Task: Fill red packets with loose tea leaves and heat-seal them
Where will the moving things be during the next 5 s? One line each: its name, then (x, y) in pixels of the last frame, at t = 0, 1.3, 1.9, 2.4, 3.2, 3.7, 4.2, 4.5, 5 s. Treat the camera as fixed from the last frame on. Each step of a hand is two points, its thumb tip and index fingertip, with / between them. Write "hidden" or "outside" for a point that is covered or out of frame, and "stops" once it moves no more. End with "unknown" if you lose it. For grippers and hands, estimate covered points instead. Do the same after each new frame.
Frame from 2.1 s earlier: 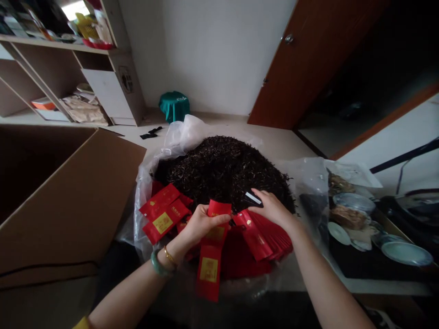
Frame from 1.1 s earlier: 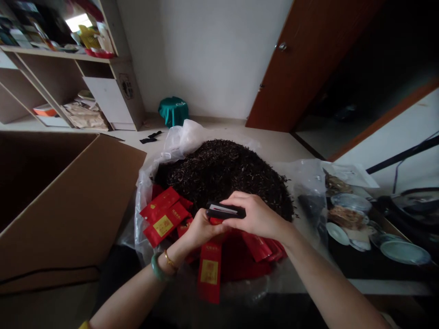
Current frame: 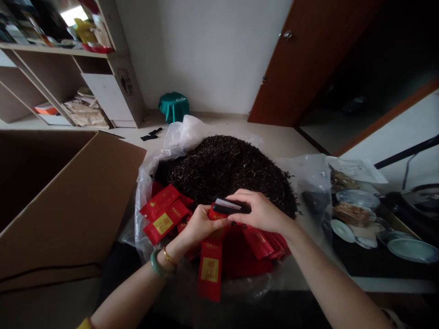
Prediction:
black handheld heat sealer with white strip: (235, 207) (262, 202) stops
red packet with gold label: (217, 228) (198, 226) (193, 241) stops
red packet with gold label: (210, 270) (212, 265) (186, 273) (176, 312) stops
red packet with gold label: hidden hidden (225, 237) (226, 226) (214, 211) (220, 205) (220, 204) (219, 205) (216, 205)
left hand: (235, 221)/(226, 223) (207, 199)/(197, 213) (208, 245)/(212, 243) (235, 234)/(237, 215) (217, 201)/(221, 201) (219, 199)/(218, 203) (215, 199)/(212, 206) (214, 199)/(214, 199) (221, 212)/(218, 191)
right hand: (229, 216)/(223, 202) (212, 268)/(213, 225) (223, 234)/(225, 237) (238, 223)/(233, 226) (221, 209)/(222, 211) (215, 210)/(226, 215) (214, 209)/(219, 212) (217, 204)/(222, 215) (215, 204)/(211, 210)

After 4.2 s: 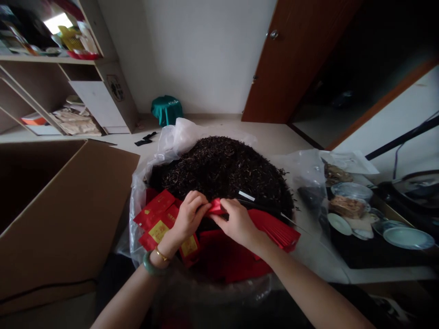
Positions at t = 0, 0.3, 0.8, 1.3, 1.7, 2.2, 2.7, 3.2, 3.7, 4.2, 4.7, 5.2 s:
red packet with gold label: (215, 207) (215, 209) (211, 208) (212, 208) (208, 203) (205, 200) (204, 199) (202, 199) (202, 198) (202, 198) (199, 198) (199, 197)
left hand: (209, 203)/(207, 210) (208, 203)/(209, 203) (217, 215)/(213, 194) (212, 213)/(211, 199) (210, 209)/(207, 196) (210, 206)/(204, 195) (209, 207)/(203, 194) (208, 205)/(202, 193) (208, 204)/(200, 191) (210, 204)/(202, 192) (206, 202)/(197, 190) (206, 201)/(197, 188)
right hand: (210, 213)/(215, 215) (212, 207)/(218, 219) (210, 208)/(206, 214) (214, 202)/(203, 208) (216, 206)/(212, 197) (213, 228)/(203, 207) (216, 222)/(209, 214) (212, 196)/(206, 188) (211, 194)/(200, 188) (206, 192)/(200, 183) (214, 207)/(208, 193) (215, 208)/(208, 201)

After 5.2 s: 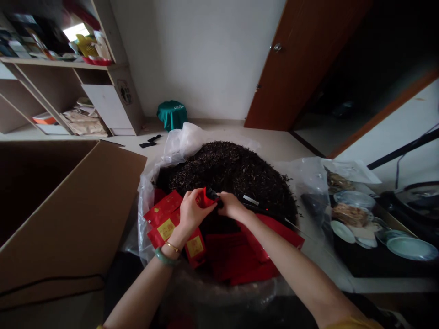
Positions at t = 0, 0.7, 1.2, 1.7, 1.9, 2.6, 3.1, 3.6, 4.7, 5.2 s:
right hand: (221, 210)/(214, 203) (215, 195)/(206, 183) (215, 196)/(209, 204) (205, 198)/(207, 202) (210, 191)/(211, 199) (213, 193)/(219, 200) (213, 192)/(209, 195) (218, 215)/(209, 205) (224, 185)/(215, 181) (206, 198)/(204, 203)

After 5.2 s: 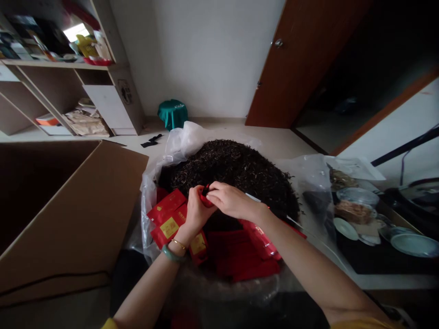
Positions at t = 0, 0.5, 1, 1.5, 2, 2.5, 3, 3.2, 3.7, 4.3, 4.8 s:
red packet with gold label: (206, 197) (213, 201) (211, 199) (211, 201) (217, 206) (233, 215) (230, 220) (228, 219) (224, 220) stops
left hand: (214, 202)/(203, 188) (217, 205)/(210, 196) (217, 203)/(205, 192) (217, 206)/(210, 191) (224, 214)/(219, 199) (239, 207)/(229, 207) (232, 206)/(228, 207) (232, 206)/(228, 207) (226, 202)/(225, 203) (236, 214)/(232, 208) (234, 211)/(231, 212)
right hand: (207, 197)/(206, 201) (219, 199)/(216, 200) (225, 180)/(222, 180) (210, 213)/(211, 201) (221, 208)/(220, 209) (240, 217)/(242, 198) (236, 208)/(236, 211) (233, 209)/(233, 206) (229, 206)/(227, 207) (225, 203)/(224, 203) (248, 204)/(243, 191)

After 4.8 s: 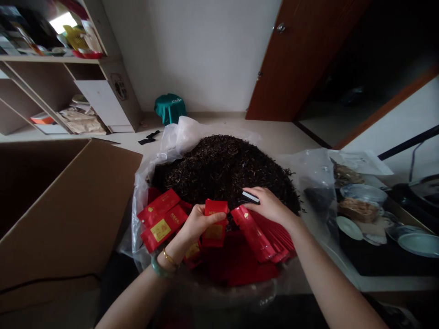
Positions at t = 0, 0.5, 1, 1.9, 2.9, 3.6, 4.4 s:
black handheld heat sealer with white strip: (257, 199) (258, 195) (229, 211) (234, 202) (253, 200) (259, 207) hidden
left hand: (227, 214)/(225, 214) (227, 215)/(223, 216) (232, 223)/(228, 217) (233, 228)/(227, 222) (221, 206)/(218, 205) (209, 193)/(213, 193) (212, 200)/(215, 204)
right hand: (244, 204)/(240, 190) (255, 200)/(251, 190) (231, 220)/(220, 207) (235, 208)/(228, 198) (252, 207)/(248, 195) unknown

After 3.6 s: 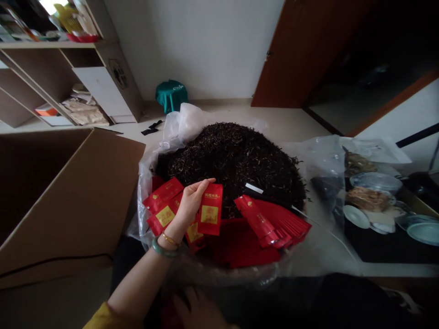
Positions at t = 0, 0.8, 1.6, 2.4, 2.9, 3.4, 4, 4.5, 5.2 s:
black handheld heat sealer with white strip: (263, 195) hidden (265, 203) (272, 189) stops
red packet with gold label: hidden hidden hidden (238, 210) (244, 201) (242, 208) stops
left hand: (212, 180)/(216, 181) (215, 187)/(218, 191) (141, 169)/(145, 164) (230, 210)/(235, 197) (222, 198)/(222, 200) (232, 207)/(235, 207) (231, 209)/(235, 207) (225, 203)/(229, 203) (222, 197)/(226, 197)

